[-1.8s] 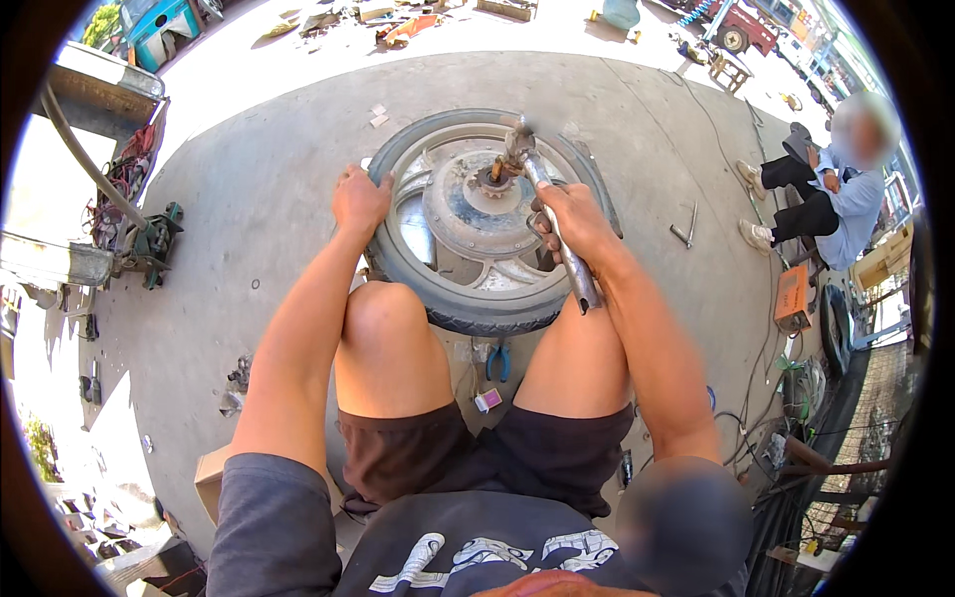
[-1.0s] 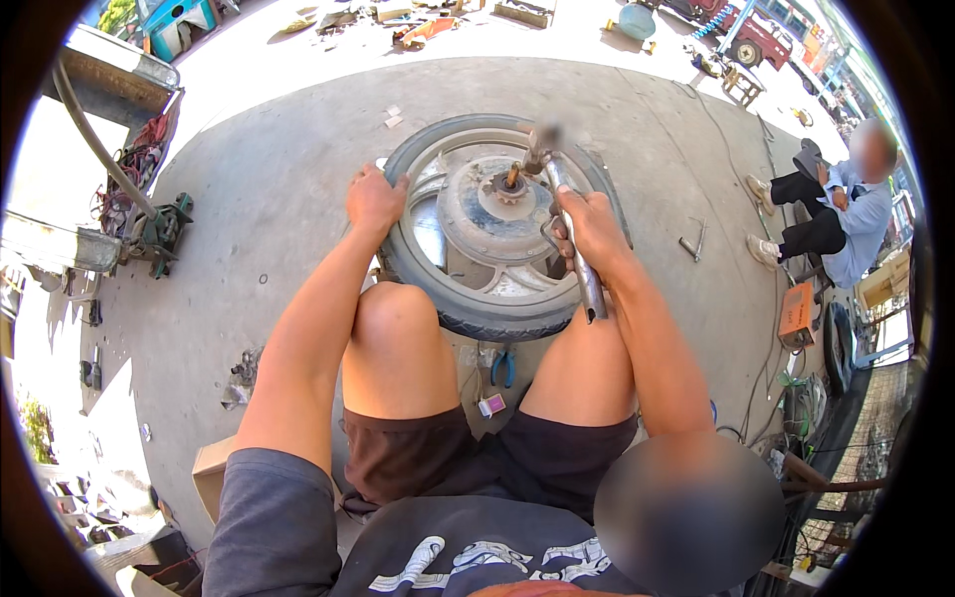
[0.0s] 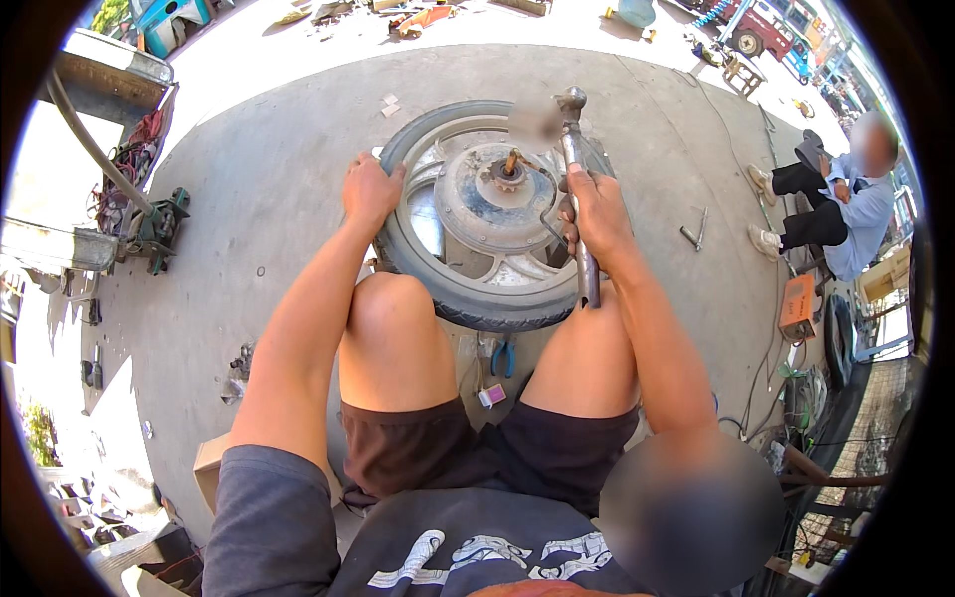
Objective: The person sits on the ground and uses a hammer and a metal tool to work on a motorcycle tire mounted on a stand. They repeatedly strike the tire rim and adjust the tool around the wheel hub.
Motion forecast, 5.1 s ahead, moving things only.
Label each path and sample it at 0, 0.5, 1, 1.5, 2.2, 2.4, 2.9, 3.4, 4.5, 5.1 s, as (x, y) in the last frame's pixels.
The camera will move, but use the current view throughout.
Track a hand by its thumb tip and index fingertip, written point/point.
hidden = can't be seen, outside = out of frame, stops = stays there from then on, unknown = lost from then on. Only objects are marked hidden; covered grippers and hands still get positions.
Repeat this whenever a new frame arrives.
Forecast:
ball-peen hammer with metal pipe handle: (579, 194) (552, 198) (527, 226) (528, 217) (521, 220) (524, 201) (510, 223) (488, 232) (466, 237) (485, 237)
small tool with pale yellow handle: (376, 152) (369, 154) (369, 166) (369, 156) (365, 158) (365, 155) (358, 162) (351, 170) hidden hidden
left hand: (400, 164)/(368, 165) (396, 168)/(362, 166) (393, 175)/(362, 174) (396, 169)/(364, 168) (390, 171)/(359, 169) (390, 165)/(359, 163) (384, 175)/(354, 173) (371, 181)/(343, 178) stops
right hand: (566, 168)/(560, 198) (539, 180)/(536, 212) (512, 201)/(521, 234) (517, 195)/(518, 224) (505, 195)/(508, 226) (507, 184)/(509, 216) (495, 198)/(504, 228) (470, 207)/(479, 235) (452, 212)/(461, 237) (468, 214)/(476, 243)

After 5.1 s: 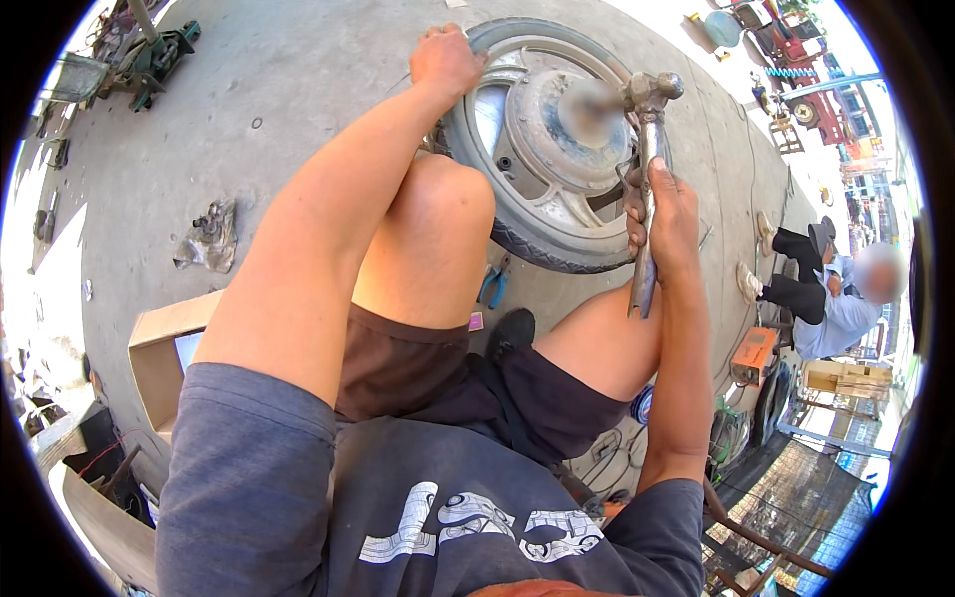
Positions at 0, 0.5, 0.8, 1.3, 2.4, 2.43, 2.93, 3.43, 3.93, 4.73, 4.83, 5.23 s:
ball-peen hammer with metal pipe handle: (652, 188) (649, 195) (692, 171) (647, 187) (683, 186) (681, 188) (694, 182) (710, 175) (711, 159) (688, 159) (678, 167) (684, 191)
small tool with pale yellow handle: hidden (465, 42) (470, 26) (468, 30) (465, 40) (466, 40) (470, 37) (477, 35) (472, 34) (475, 33) (471, 37) (484, 37)
left hand: (485, 54)/(449, 38) (490, 63)/(454, 45) (492, 50)/(455, 33) (491, 51)/(453, 34) (488, 61)/(453, 45) (488, 62)/(453, 46) (492, 59)/(456, 41) (500, 59)/(464, 40) (495, 59)/(459, 39) (500, 55)/(460, 35) (497, 59)/(457, 41) (508, 61)/(469, 43)
right hand: (653, 158)/(631, 187) (640, 158)/(624, 190) (667, 149)/(642, 175) (642, 151)/(627, 183) (675, 149)/(655, 175) (669, 152)/(651, 179) (676, 143)/(657, 167) (692, 140)/(670, 160) (686, 122)/(660, 142) (650, 119)/(632, 142) (639, 128)/(624, 152) (630, 141)/(617, 173)

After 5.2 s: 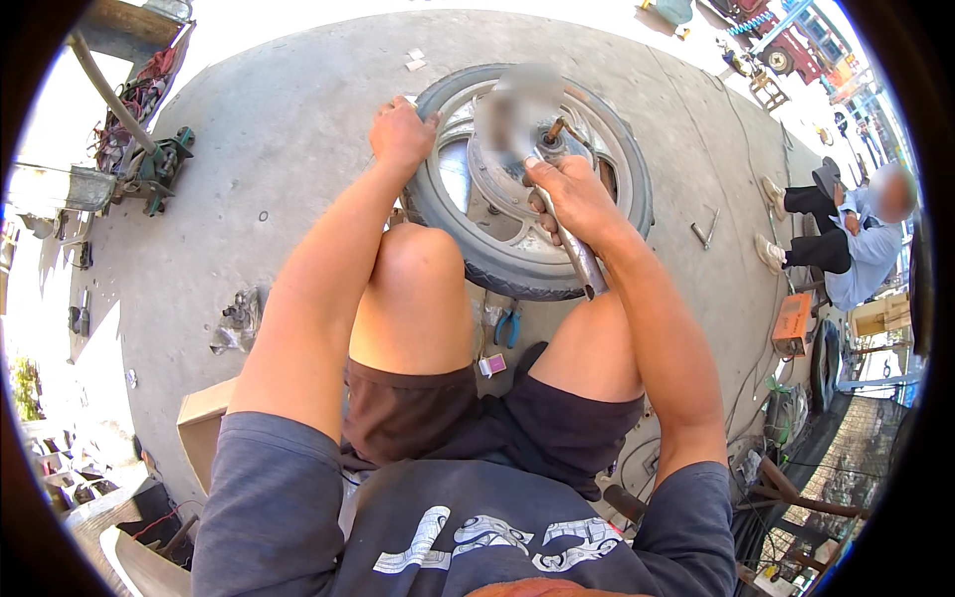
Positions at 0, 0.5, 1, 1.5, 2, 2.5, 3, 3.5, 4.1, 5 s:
ball-peen hammer with metal pipe handle: (546, 197) (531, 196) (627, 194) (640, 431) (618, 456) stops
small tool with pale yellow handle: (410, 100) (408, 98) (410, 99) (442, 101) (567, 60) (691, 159) (715, 142) (690, 159) (670, 147) (653, 150)
left hand: (436, 115)/(401, 109) (434, 114)/(399, 107) (438, 112)/(401, 107) (457, 110)/(431, 100) (595, 65)/(563, 67) (719, 170)/(698, 164) (693, 161)/(665, 135) (673, 143)/(652, 149) (629, 113)/(611, 126) (630, 112)/(613, 133)
right hand: (531, 160)/(534, 191) (510, 166)/(524, 200) (648, 166)/(615, 194) (656, 397)/(654, 410) (607, 451)/(612, 443) (724, 242)/(731, 213) (703, 154)/(705, 159) (676, 162)/(684, 164) (653, 150)/(671, 145) (641, 157)/(655, 149)

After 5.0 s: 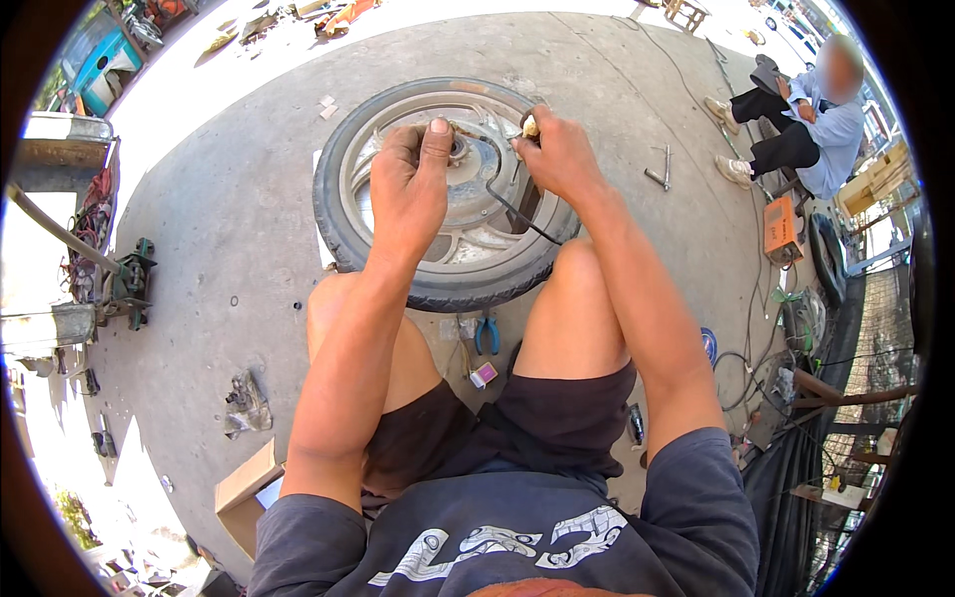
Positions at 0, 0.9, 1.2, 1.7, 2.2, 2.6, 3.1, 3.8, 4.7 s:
left hand: (443, 117)/(450, 141) (395, 113)/(416, 137) (412, 114)/(430, 140) (512, 133)/(503, 135) (574, 114)/(575, 122) (582, 101)/(582, 128) (568, 102)/(575, 124) (602, 120)/(601, 123) (580, 113)/(584, 126)
right hand: (517, 141)/(532, 126) (521, 151)/(530, 135) (517, 143)/(528, 132) (523, 145)/(550, 140) (584, 134)/(590, 132) (627, 115)/(628, 119) (617, 101)/(621, 105) stops

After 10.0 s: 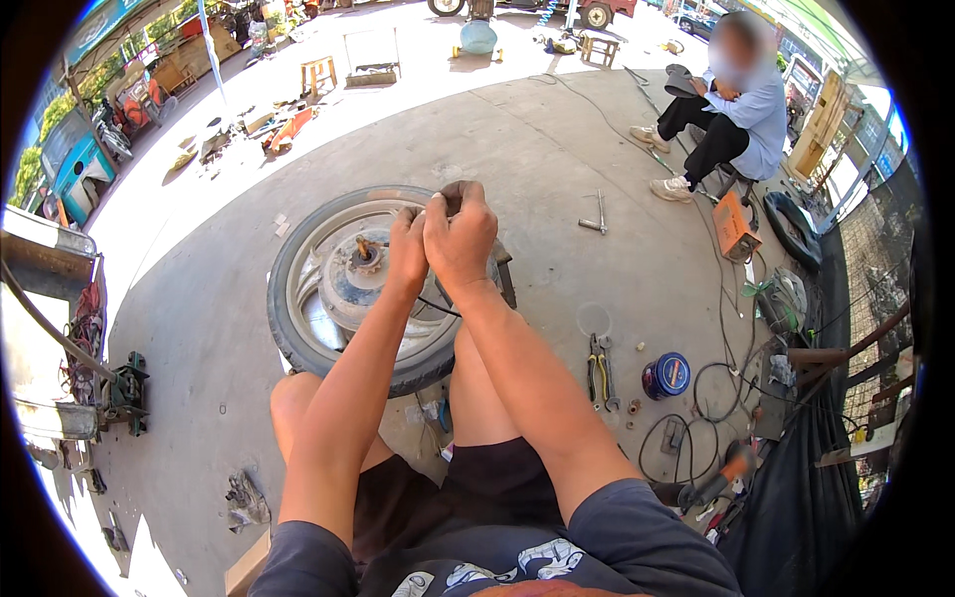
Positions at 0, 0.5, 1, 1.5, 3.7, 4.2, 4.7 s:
left hand: (424, 208)/(436, 217) (436, 215)/(440, 225) (438, 205)/(447, 216) (439, 217)/(438, 217) (446, 217)/(445, 214) (434, 222)/(436, 216) (432, 216)/(438, 220)

